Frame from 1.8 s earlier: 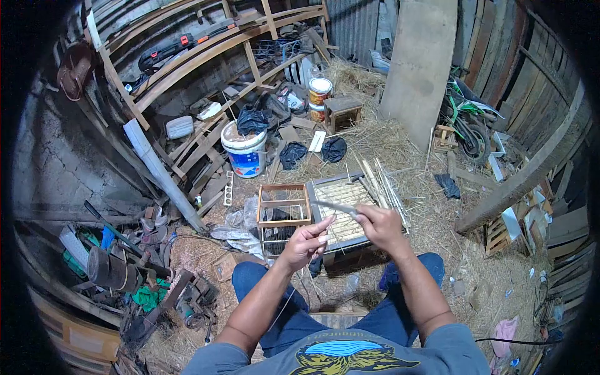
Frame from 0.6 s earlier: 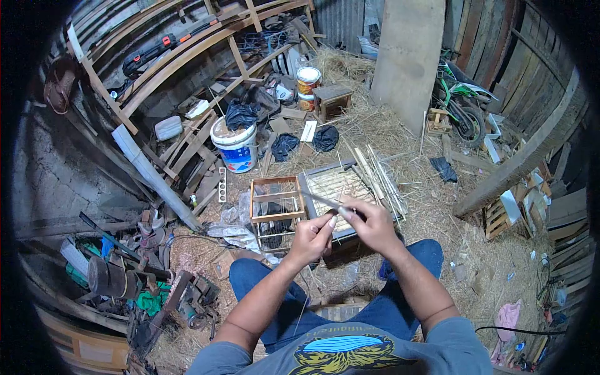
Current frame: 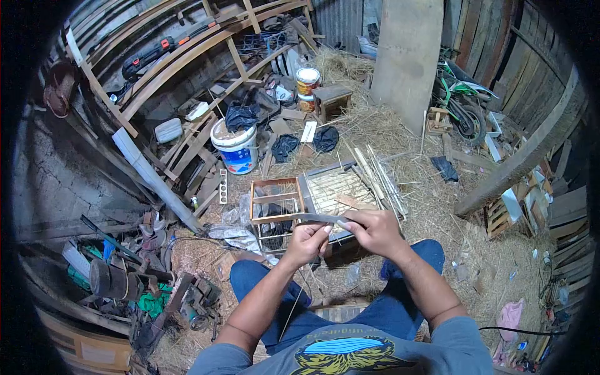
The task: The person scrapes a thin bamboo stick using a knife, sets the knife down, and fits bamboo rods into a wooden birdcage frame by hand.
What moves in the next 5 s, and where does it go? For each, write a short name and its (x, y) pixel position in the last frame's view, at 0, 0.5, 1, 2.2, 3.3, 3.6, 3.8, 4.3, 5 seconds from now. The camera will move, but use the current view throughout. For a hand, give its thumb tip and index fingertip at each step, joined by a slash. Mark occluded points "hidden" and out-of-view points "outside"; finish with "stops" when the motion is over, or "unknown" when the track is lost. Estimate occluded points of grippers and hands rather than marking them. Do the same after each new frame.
knife with dark handle: (330, 219) (331, 216) (328, 223) (341, 216) (361, 191) (338, 218) (337, 222) (351, 213) (343, 226)
thin bamboo stick: (305, 280) (302, 280) (297, 281) (308, 280) (309, 277) (317, 279) stops
left hand: (329, 224)/(338, 222) (329, 229)/(337, 223) (328, 231)/(336, 221) (334, 228)/(342, 230) (331, 232)/(339, 214) (338, 237)/(346, 223) (337, 231)/(342, 225) (345, 232)/(349, 228) (343, 235)/(346, 232)
right hand: (347, 224)/(345, 216) (351, 220)/(348, 214) (348, 224)/(347, 218) (354, 223)/(355, 216) (369, 204)/(369, 203) (357, 226)/(356, 217) (355, 228)/(354, 220) (364, 222)/(365, 213) (356, 230)/(358, 222)

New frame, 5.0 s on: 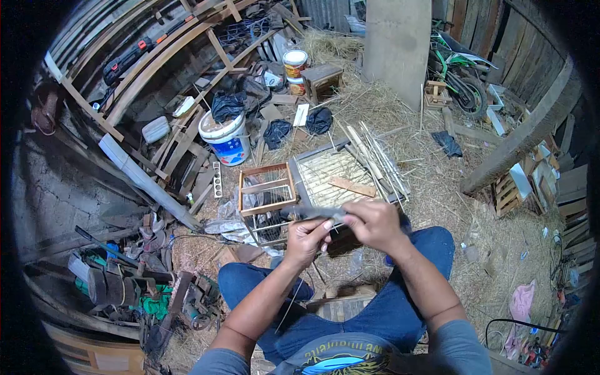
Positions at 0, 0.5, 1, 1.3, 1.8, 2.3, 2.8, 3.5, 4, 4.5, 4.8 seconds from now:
knife with dark handle: (328, 213) (326, 217) (331, 213) (335, 202) (342, 196) (329, 224) (329, 223) (331, 217) (351, 189) (341, 217) (366, 189)
left hand: (330, 224)/(334, 220) (328, 223)/(333, 222) (330, 223)/(334, 221) (327, 220)/(331, 217) (326, 224)/(329, 213) (326, 227)/(336, 223) (326, 228)/(335, 229) (327, 228)/(334, 233) (325, 229)/(332, 210) (328, 229)/(340, 213) (328, 232)/(343, 215)
right hand: (344, 217)/(345, 207) (347, 215)/(348, 207) (348, 216)/(349, 208) (350, 209)/(352, 202) (356, 204)/(359, 197) (345, 231)/(348, 220) (348, 227)/(350, 219) (348, 221)/(350, 214) (362, 206)/(364, 199) (355, 223)/(356, 215) (371, 206)/(370, 199)

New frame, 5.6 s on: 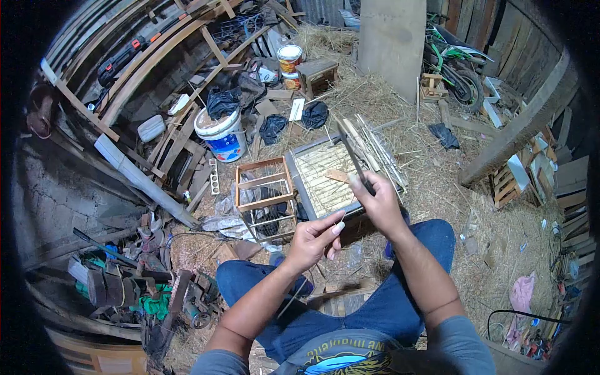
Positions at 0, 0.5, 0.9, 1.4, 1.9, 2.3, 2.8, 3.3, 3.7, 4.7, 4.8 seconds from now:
knife with dark handle: (356, 167) (356, 178) (342, 205) (327, 218) (357, 167) (339, 211) (346, 192) (339, 202) (343, 197) (338, 185) (333, 183)
thin bamboo stick: (317, 265) (316, 258) (306, 270) (303, 268) (319, 271) (311, 274) (310, 274) (297, 271) (298, 267) (278, 234) (275, 232)
left hand: (339, 228)/(345, 213) (335, 216)/(341, 205) (334, 220)/(342, 206) (328, 219)/(340, 208) (342, 224)/(349, 211) (337, 223)/(347, 217) (336, 224)/(344, 214) (326, 222)/(340, 215) (323, 224)/(339, 212) (273, 193)/(279, 194) (271, 192)/(276, 193)
right hand: (351, 180)/(350, 185) (352, 188)/(353, 192) (357, 207)/(358, 200) (348, 214)/(351, 210) (351, 188)/(348, 177) (356, 215)/(362, 212) (362, 202)/(366, 201) (354, 207)/(361, 207) (354, 207)/(360, 207) (336, 192)/(340, 184) (333, 186)/(337, 181)

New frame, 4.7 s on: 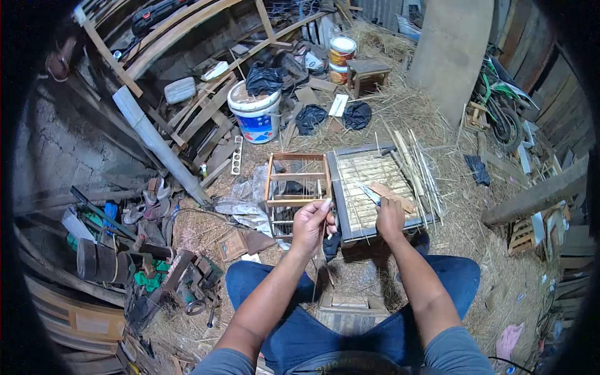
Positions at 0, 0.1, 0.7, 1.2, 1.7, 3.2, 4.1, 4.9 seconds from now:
thin bamboo stick: (320, 251) (316, 247) (319, 232) (339, 241) (361, 243) (436, 202) (443, 216) (441, 218)
wooden birdcage frame: (298, 192) (298, 192) (298, 192) (295, 192) (272, 189) (358, 222) (357, 228) (357, 228)
left hand: (325, 203)/(330, 206) (321, 200)/(326, 203) (317, 187)/(318, 186) (293, 202)/(289, 201) (254, 166)/(248, 163) (333, 161)/(334, 174) (345, 157)/(338, 172) (347, 157)/(340, 171)
right hand: (377, 209)/(383, 202) (378, 204)/(384, 199) (326, 211)/(323, 211) (338, 196)/(336, 199) (355, 197)/(355, 196) (456, 223)/(457, 221) (461, 239)/(461, 238) (459, 239)/(456, 238)

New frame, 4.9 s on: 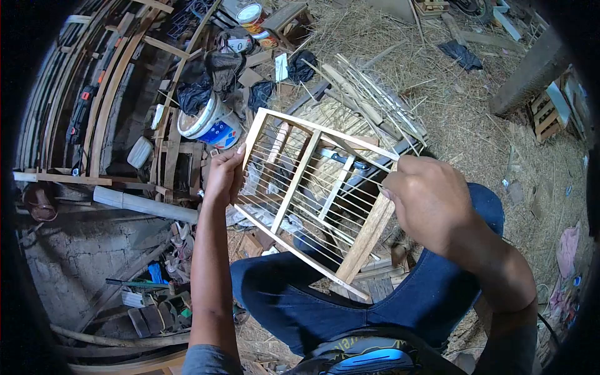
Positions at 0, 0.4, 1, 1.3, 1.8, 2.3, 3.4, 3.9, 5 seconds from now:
thin bamboo stick: (354, 173) (353, 174) (353, 172) (353, 173) (350, 184) (350, 187) (352, 178) stops
right hand: (404, 193)/(401, 192) (401, 197)/(400, 193) (405, 191)/(402, 189) (404, 197)/(401, 197) (395, 212)/(394, 209) (398, 215)/(396, 211) (400, 202)/(399, 201) (401, 197)/(400, 197) (401, 197)/(400, 197)

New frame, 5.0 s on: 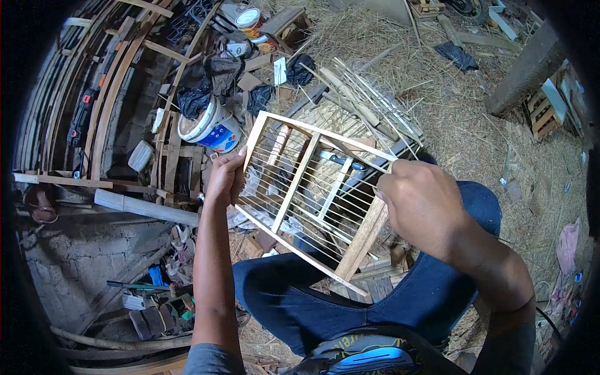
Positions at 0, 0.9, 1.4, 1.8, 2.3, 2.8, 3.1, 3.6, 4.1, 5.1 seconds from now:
thin bamboo stick: (350, 174) (331, 170) (312, 165) (307, 167) (314, 168) (381, 208) (396, 221) (421, 226) (353, 239) (245, 200)
wooden birdcage frame: (316, 199) (314, 196) (316, 195) (314, 195) (313, 194) (323, 195) (323, 195) (313, 191) (194, 202) (181, 214)
left hand: (241, 150)/(242, 167) (242, 151)/(251, 161) (243, 149)/(248, 165) (244, 151)/(245, 170) (244, 152)/(249, 167) (243, 148)/(247, 166) (243, 147)/(247, 168) (225, 150)/(233, 166) (117, 193)/(130, 210) (172, 223)/(170, 228)
right hand: (396, 194)/(396, 194) (373, 179)/(368, 174) (337, 170)/(344, 167) (334, 168)/(336, 169) (345, 172)/(356, 167) (443, 249)/(454, 249) (446, 253)/(453, 256) (476, 277)/(492, 276) (429, 282)/(438, 277) (267, 223)/(271, 226)

